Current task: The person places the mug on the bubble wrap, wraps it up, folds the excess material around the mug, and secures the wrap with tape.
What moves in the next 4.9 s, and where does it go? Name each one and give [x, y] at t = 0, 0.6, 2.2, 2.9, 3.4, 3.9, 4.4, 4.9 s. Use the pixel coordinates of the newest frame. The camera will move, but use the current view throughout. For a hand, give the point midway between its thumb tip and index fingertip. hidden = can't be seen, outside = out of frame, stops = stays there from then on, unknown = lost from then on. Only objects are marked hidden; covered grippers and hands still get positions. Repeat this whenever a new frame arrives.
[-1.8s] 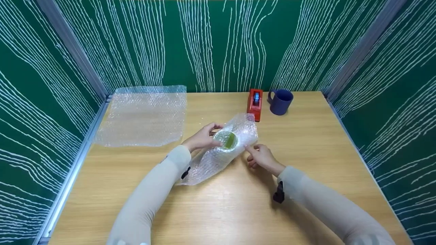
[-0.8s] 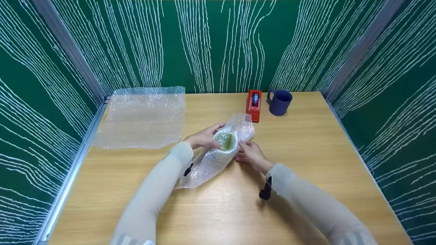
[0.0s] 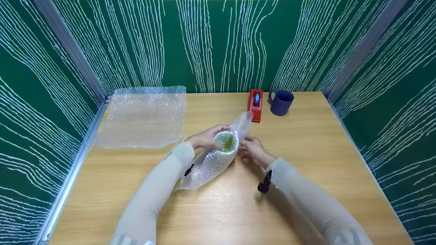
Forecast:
left hand: [236, 138] [237, 138] [234, 128] [234, 131] [235, 130] stops
right hand: [247, 137] [247, 133] [243, 133] [243, 131] [246, 132] [247, 131] [246, 129] [244, 126]

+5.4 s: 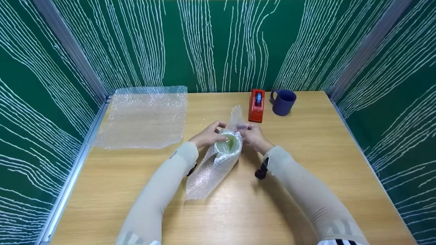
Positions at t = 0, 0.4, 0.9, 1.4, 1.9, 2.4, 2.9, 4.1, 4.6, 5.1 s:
left hand: [237, 130] [237, 126] [239, 130] [237, 131] [236, 134] [236, 130] [237, 130] [233, 127] [235, 129] [229, 137]
right hand: [246, 128] [245, 129] [246, 131] [244, 133] [245, 135] [242, 134] [241, 132] [239, 123] [241, 143] [241, 153]

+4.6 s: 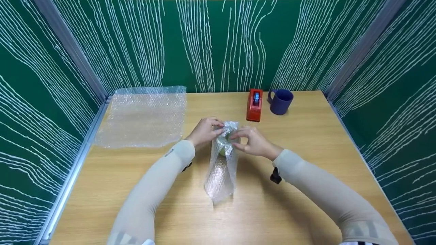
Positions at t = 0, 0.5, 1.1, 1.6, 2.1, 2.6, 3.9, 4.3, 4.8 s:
clear bubble wrap sheet: [223, 159] [223, 158] [224, 155] [226, 155] [227, 153] [225, 154] [225, 153] [224, 151] [227, 145]
left hand: [233, 127] [228, 136] [232, 141] stops
right hand: [239, 141] [239, 151] [237, 146] [238, 148] [239, 145] [237, 145] [232, 173] [233, 171] [239, 158]

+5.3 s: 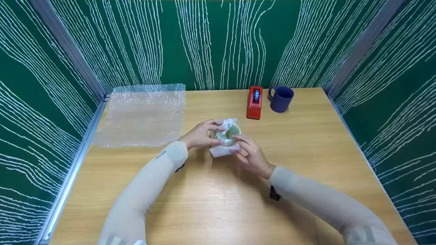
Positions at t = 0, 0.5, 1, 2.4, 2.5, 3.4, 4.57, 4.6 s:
right hand: [241, 148] [241, 140] [241, 135] [241, 132] [241, 132] [242, 131] [270, 114] [271, 113]

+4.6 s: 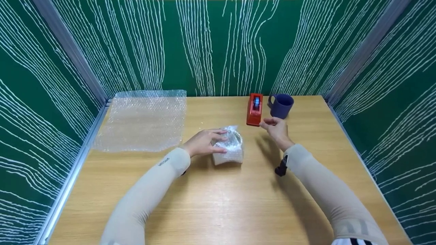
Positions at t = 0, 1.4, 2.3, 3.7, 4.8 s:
right hand: [270, 120] [265, 112] [265, 110] [267, 112] [265, 121]

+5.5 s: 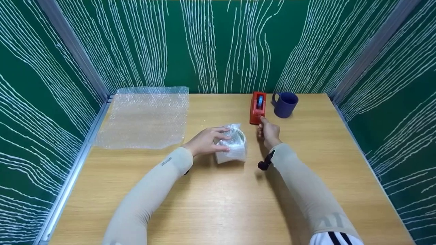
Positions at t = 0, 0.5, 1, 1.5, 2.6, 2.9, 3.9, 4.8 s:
piece of clear tape: hidden hidden hidden hidden [254, 117] [252, 117] [241, 122] [232, 129]
right hand: [269, 120] [268, 117] [268, 115] [268, 115] [263, 114] [262, 114] [252, 119] [243, 124]

